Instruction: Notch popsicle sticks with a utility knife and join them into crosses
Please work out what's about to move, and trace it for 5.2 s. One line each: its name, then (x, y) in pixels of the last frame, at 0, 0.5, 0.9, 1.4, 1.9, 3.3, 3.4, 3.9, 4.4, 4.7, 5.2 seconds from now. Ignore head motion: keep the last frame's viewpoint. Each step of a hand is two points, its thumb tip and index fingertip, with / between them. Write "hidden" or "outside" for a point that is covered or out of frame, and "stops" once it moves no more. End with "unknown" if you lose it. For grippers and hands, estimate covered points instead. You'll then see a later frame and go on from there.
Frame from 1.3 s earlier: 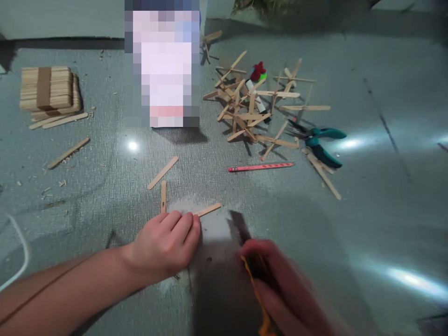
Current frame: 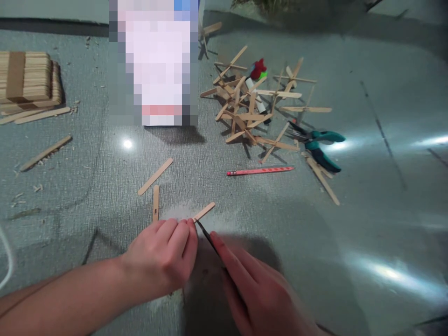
yellow and black utility knife: (224, 264) (224, 264) (219, 258) (213, 246) (215, 243) (215, 245) (214, 245) (214, 243) (211, 241) (211, 241) (210, 238)
left hand: (190, 232)/(194, 223) (191, 234)/(195, 226) (191, 236)/(195, 226) (190, 235)/(196, 231) (191, 237)/(197, 226) (189, 235)/(193, 222) (188, 235)/(193, 222) (187, 237)/(191, 218) (190, 233)/(193, 228) (197, 236)/(195, 232) (187, 232)/(192, 219)
right hand: (230, 274)/(210, 236) (231, 273)/(213, 233) (229, 273)/(214, 234) (228, 272)/(213, 236) (230, 264)/(219, 228) (223, 259)/(214, 228) (223, 259)/(213, 227) (223, 259)/(211, 226) (222, 258)/(213, 228) (223, 259)/(203, 228) (220, 251)/(202, 222)

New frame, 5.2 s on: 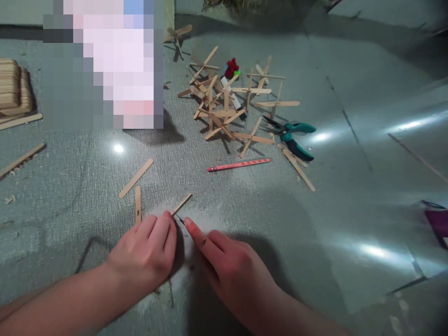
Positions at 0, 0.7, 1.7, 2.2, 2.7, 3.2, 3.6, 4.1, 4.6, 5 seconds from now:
yellow and black utility knife: (193, 235) (194, 231) (201, 242) (200, 238) (201, 240) (198, 238) (196, 236) stops
left hand: (168, 231)/(174, 217) (170, 230)/(172, 219) (173, 231)/(175, 221) (171, 225)/(174, 218) (171, 227)/(176, 218) (174, 229)/(177, 219) (169, 227)/(173, 228) (167, 227)/(172, 226) (170, 229)/(171, 230) (168, 228)/(169, 227)
right hand: (204, 247)/(185, 220) (204, 247)/(187, 216) (207, 251)/(191, 221) (210, 254)/(192, 224) (215, 257)/(196, 227) (207, 255)/(191, 223) (209, 248)/(189, 222) (205, 246)/(186, 221) stops

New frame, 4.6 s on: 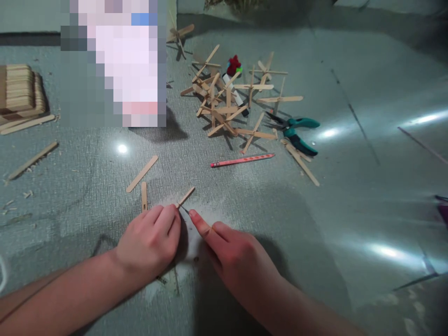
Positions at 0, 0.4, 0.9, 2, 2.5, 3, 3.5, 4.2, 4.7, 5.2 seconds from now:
yellow and black utility knife: (198, 227) (198, 226) hidden (245, 225) (243, 228) (257, 228) (262, 238) (269, 235) (275, 214) (267, 221)
wooden popsicle stick: (178, 205) (179, 205) (186, 209) (199, 240) (200, 242) (198, 240) (193, 240) (197, 235) (221, 209) (236, 226)
left hand: (175, 221)/(175, 224) (173, 220)/(174, 221) (181, 217)/(180, 215) (198, 249)/(194, 243) (198, 252)/(191, 247) (194, 246)/(192, 239) (193, 249)/(190, 231) (184, 239)/(190, 227) (180, 236)/(188, 217) (120, 222)/(111, 210)

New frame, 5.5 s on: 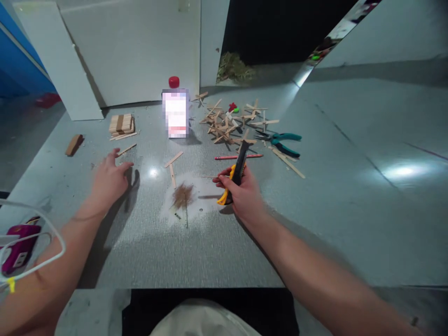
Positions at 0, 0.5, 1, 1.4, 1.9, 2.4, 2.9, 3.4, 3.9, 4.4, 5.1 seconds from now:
yellow and black utility knife: (235, 174) (226, 177) (225, 179) (215, 205) (210, 203) (211, 207) (211, 205) (208, 197) (211, 202) stops
wooden popsicle stick: (219, 179) (203, 188) (195, 187) stops
left hand: (137, 169)/(135, 163) (197, 196)/(193, 195) (191, 191)/(188, 197) (191, 194)/(195, 193) (191, 193)/(197, 189) (193, 191)/(197, 192) (193, 189)/(196, 187) (194, 188)/(195, 190) (196, 190)/(195, 192) (196, 189)/(197, 190) (195, 189)/(196, 197)
right hand: (219, 176)/(227, 172) (212, 179)/(219, 178) (213, 182)/(218, 186) (219, 214)/(208, 191) (219, 219)/(205, 190) (216, 220)/(201, 201) (211, 210)/(201, 199) (215, 205)/(205, 192) (214, 212)/(203, 197) stops

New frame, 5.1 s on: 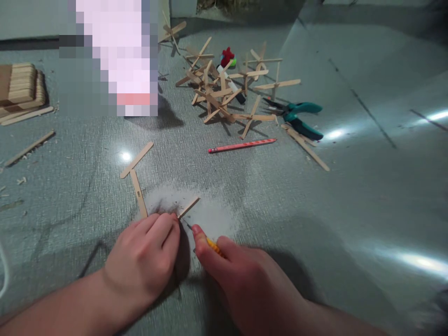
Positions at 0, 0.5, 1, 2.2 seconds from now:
yellow and black utility knife: (209, 243) (223, 245) (235, 222) (277, 213)
wooden popsicle stick: (181, 216) (182, 217) (197, 237) (229, 207)
left hand: (176, 231)/(179, 238) (179, 231)/(180, 226) (169, 255)/(187, 261) (179, 220)/(179, 218)
right hand: (214, 256)/(190, 234) (228, 257)/(204, 225) (218, 226)/(215, 212) (259, 210)/(261, 197)

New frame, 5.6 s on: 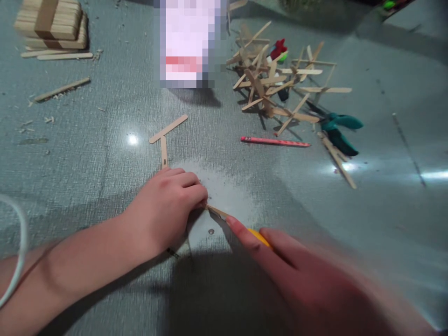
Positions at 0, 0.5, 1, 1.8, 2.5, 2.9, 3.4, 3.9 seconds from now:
yellow and black utility knife: (252, 234) (254, 235) (280, 243) (264, 244) (252, 244) (248, 241) (243, 239) (242, 240)
wooden popsicle stick: (208, 207) (207, 206) (208, 207) (210, 203) (212, 200) (212, 197) (211, 195) (216, 195)
left hand: (199, 199)/(199, 209) (197, 198)/(201, 210) (194, 200)/(202, 211) (202, 200)/(204, 209) (199, 204)/(202, 205) (201, 210)/(204, 207) (200, 213)/(203, 209) (208, 211)/(208, 202)
right hand: (261, 260)/(227, 222) (264, 257)/(227, 224) (297, 277)/(253, 237) unknown

